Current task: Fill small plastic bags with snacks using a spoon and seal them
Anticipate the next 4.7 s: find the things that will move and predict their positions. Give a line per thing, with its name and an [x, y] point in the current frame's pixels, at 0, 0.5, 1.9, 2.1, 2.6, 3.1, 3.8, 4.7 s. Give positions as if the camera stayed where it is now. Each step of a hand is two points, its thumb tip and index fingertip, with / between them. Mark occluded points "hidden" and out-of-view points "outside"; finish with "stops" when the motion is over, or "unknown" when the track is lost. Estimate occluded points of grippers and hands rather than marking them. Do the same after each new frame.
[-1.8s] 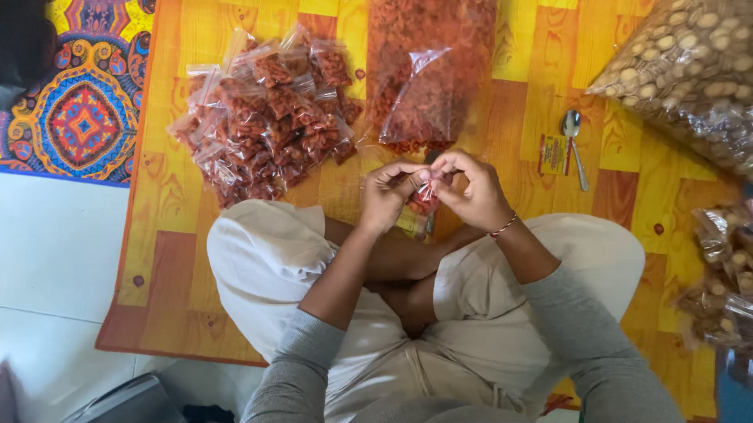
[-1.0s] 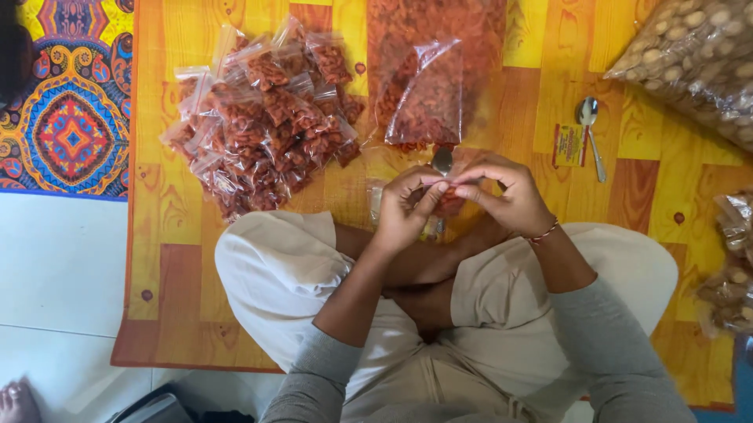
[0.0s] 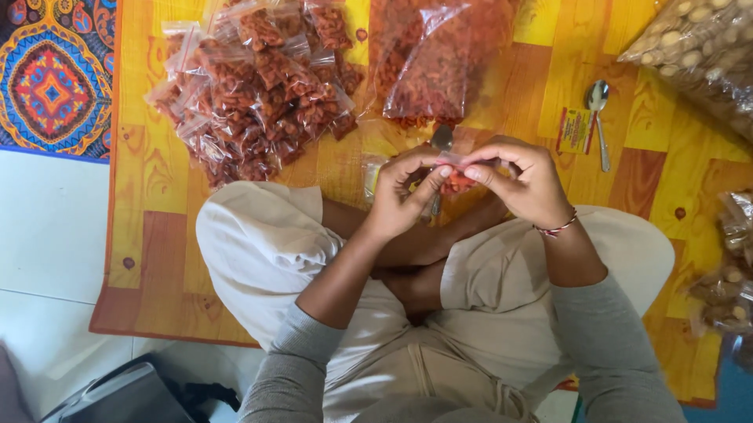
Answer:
small zip bag filled with red snacks: [456, 177] [456, 180] [463, 188] [463, 187] [464, 194] [473, 209] [443, 150] [461, 146]
left hand: [450, 168]/[453, 159] [447, 162]/[451, 157] [459, 171]/[461, 170] [453, 170]/[453, 168] [440, 170]/[442, 153] [462, 179]/[463, 175] [439, 160]/[435, 157] [451, 171]/[441, 149]
right hand: [463, 173]/[464, 165] [451, 170]/[456, 165] [469, 166]/[471, 170] [486, 162]/[482, 167] [492, 161]/[501, 164] [498, 196]/[495, 168] [456, 187]/[463, 148] [458, 170]/[461, 138]

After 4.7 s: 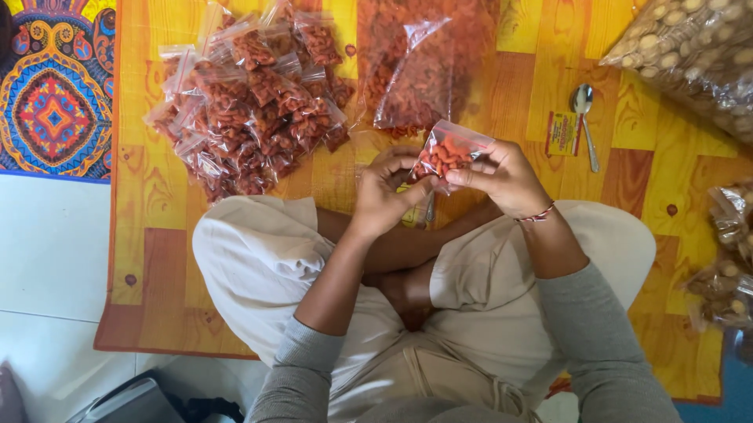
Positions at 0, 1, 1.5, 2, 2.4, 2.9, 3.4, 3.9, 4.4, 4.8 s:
small zip bag filled with red snacks: [448, 155] [446, 162] [452, 166] [451, 167] [453, 172] [438, 166] [412, 146] [405, 140] [422, 146] [403, 146]
left hand: [439, 180]/[429, 158] [433, 177]/[433, 159] [432, 183]/[427, 163] [431, 183]/[428, 167] [436, 195]/[434, 170] [430, 173]/[428, 165] [400, 157]/[398, 152] [393, 154]/[394, 152] [416, 160]/[413, 151] [391, 148]/[390, 141]
right hand: [446, 178]/[448, 147] [448, 170]/[455, 140] [441, 184]/[447, 159] [444, 185]/[448, 158] [444, 193]/[445, 157] [434, 175]/[433, 150] [413, 160]/[415, 158] [426, 184]/[427, 167] [426, 177]/[429, 168] [395, 149]/[399, 139]

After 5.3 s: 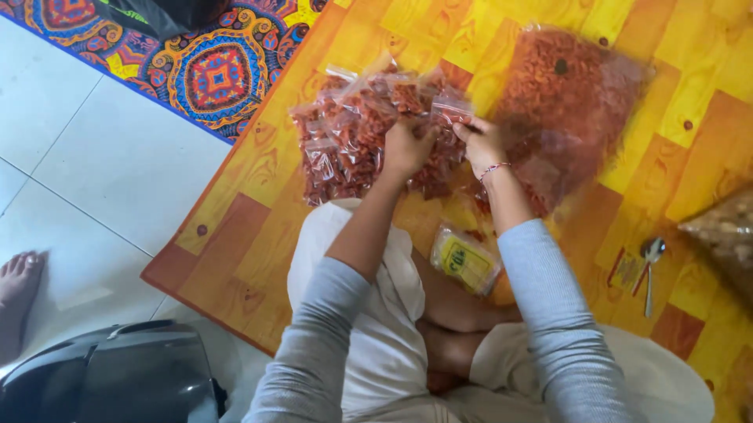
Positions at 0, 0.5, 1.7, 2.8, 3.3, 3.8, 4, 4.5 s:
pack of empty zip bags with yellow label: [466, 260] [466, 260] [471, 271] stops
left hand: [439, 131]/[432, 128] [439, 169]/[433, 172] [457, 256]/[460, 243] [528, 257]/[511, 253] [513, 264]/[508, 265] [518, 283]/[536, 242] [514, 284]/[533, 253] [518, 261]/[521, 237]
right hand: [456, 124]/[460, 122] [435, 114]/[440, 110] [492, 257]/[486, 250] [519, 271]/[527, 248] [525, 264]/[527, 254] [528, 273]/[515, 266] [514, 273]/[519, 265] [553, 250]/[550, 246]

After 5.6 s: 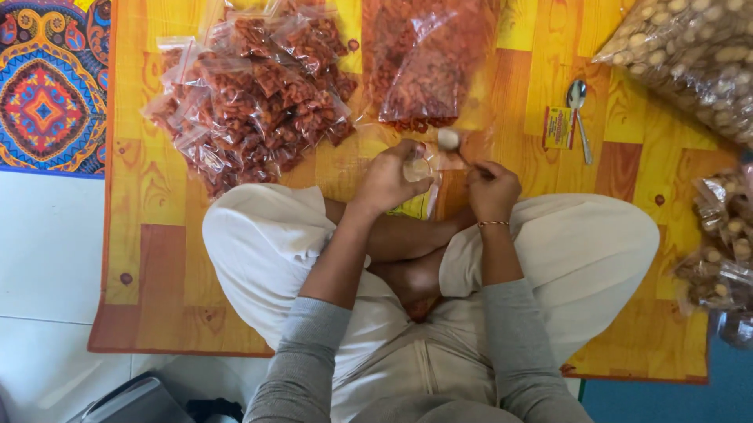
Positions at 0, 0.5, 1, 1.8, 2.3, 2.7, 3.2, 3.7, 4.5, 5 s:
small clear zip bag: [416, 167] [409, 160] [407, 158] [404, 148] [414, 152] [414, 149] [388, 131] [383, 130] [403, 139] [416, 146]
metal spoon: [464, 156] [483, 142] [461, 146] [476, 157] [463, 165] [432, 171] [475, 157] [445, 153] [485, 160] [450, 166]
left hand: [431, 185]/[422, 153] [419, 180]/[407, 145] [417, 178]/[406, 138] [413, 169]/[401, 136] [422, 173]/[411, 136] [427, 169]/[410, 133] [407, 144]/[384, 116] [401, 144]/[376, 116] [412, 162]/[393, 131] [423, 170]/[411, 133]
right hand: [470, 171]/[471, 163] [495, 151]/[499, 147] [478, 155]/[481, 150] [508, 163]/[506, 160] [485, 168]/[484, 162] [440, 180]/[438, 174] [492, 159]/[493, 155] [463, 163]/[479, 161] [518, 163]/[519, 161] [471, 172]/[467, 163]

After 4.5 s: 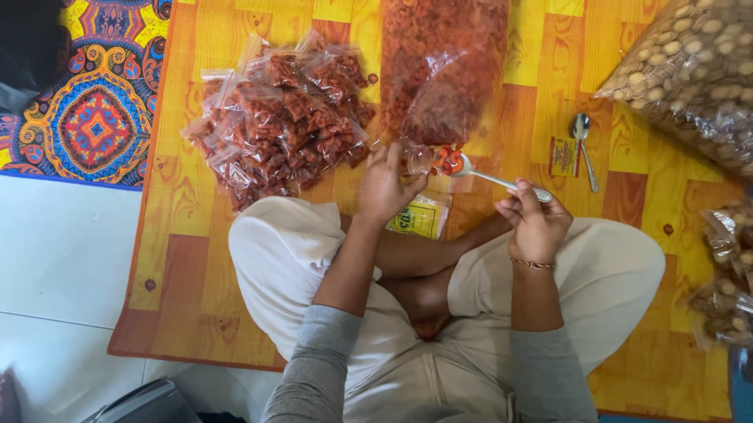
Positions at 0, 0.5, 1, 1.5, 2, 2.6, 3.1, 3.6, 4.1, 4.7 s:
small clear zip bag: [415, 160] [427, 166] [421, 162] [393, 146] [389, 146] [419, 163] [418, 159] [387, 144] [386, 144] [406, 155]
metal spoon: [492, 179] [459, 180] [454, 179] [468, 170] [447, 172] [487, 175] [447, 172] [473, 170] [441, 171] [482, 181]
left hand: [423, 181]/[406, 152] [434, 189]/[423, 154] [429, 177]/[410, 152] [412, 158]/[387, 132] [409, 157]/[380, 131] [426, 183]/[413, 149] [433, 176]/[417, 142] [409, 151]/[379, 126] [407, 154]/[378, 130] [422, 171]/[401, 140]
right hand: [523, 184]/[524, 182] [478, 189]/[474, 180] [476, 202]/[469, 194] [483, 180]/[489, 180] [465, 178]/[463, 178] [518, 176]/[517, 174] [464, 194]/[456, 186] [484, 176]/[487, 173] [453, 178]/[451, 178] [509, 185]/[508, 184]

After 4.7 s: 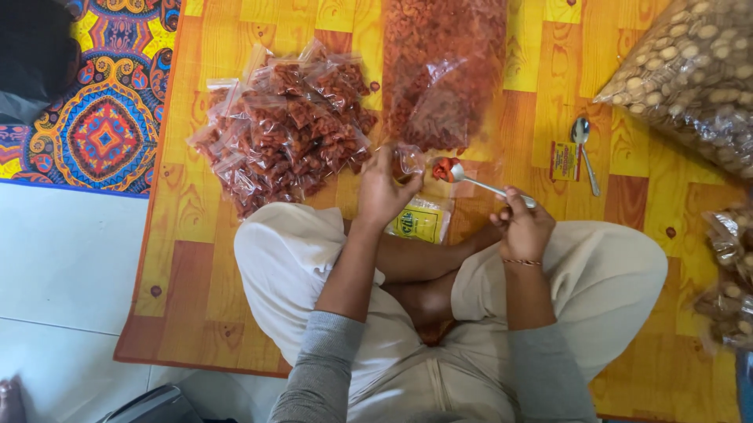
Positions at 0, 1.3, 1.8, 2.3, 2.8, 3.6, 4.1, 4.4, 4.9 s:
small clear zip bag: [407, 161] [407, 158] [402, 155] [401, 155] [410, 161] [422, 169] [403, 153] stops
metal spoon: [482, 186] [485, 173] [471, 168] [464, 176] [483, 183] [449, 183] [485, 176] [465, 172] [448, 175]
left hand: [423, 177]/[402, 146] [429, 171]/[404, 143] [421, 168]/[396, 141] [419, 167]/[393, 140] [422, 177]/[401, 149] [440, 184]/[424, 151] [417, 169]/[396, 137] [418, 166]/[395, 137] [417, 163]/[390, 136]
right hand: [509, 190]/[508, 189] [507, 192]/[508, 178] [480, 177]/[479, 181] [477, 182]/[490, 185] [507, 189]/[505, 186] [466, 199]/[458, 189] [504, 186]/[504, 182] [484, 182]/[489, 182] [465, 179]/[464, 178]

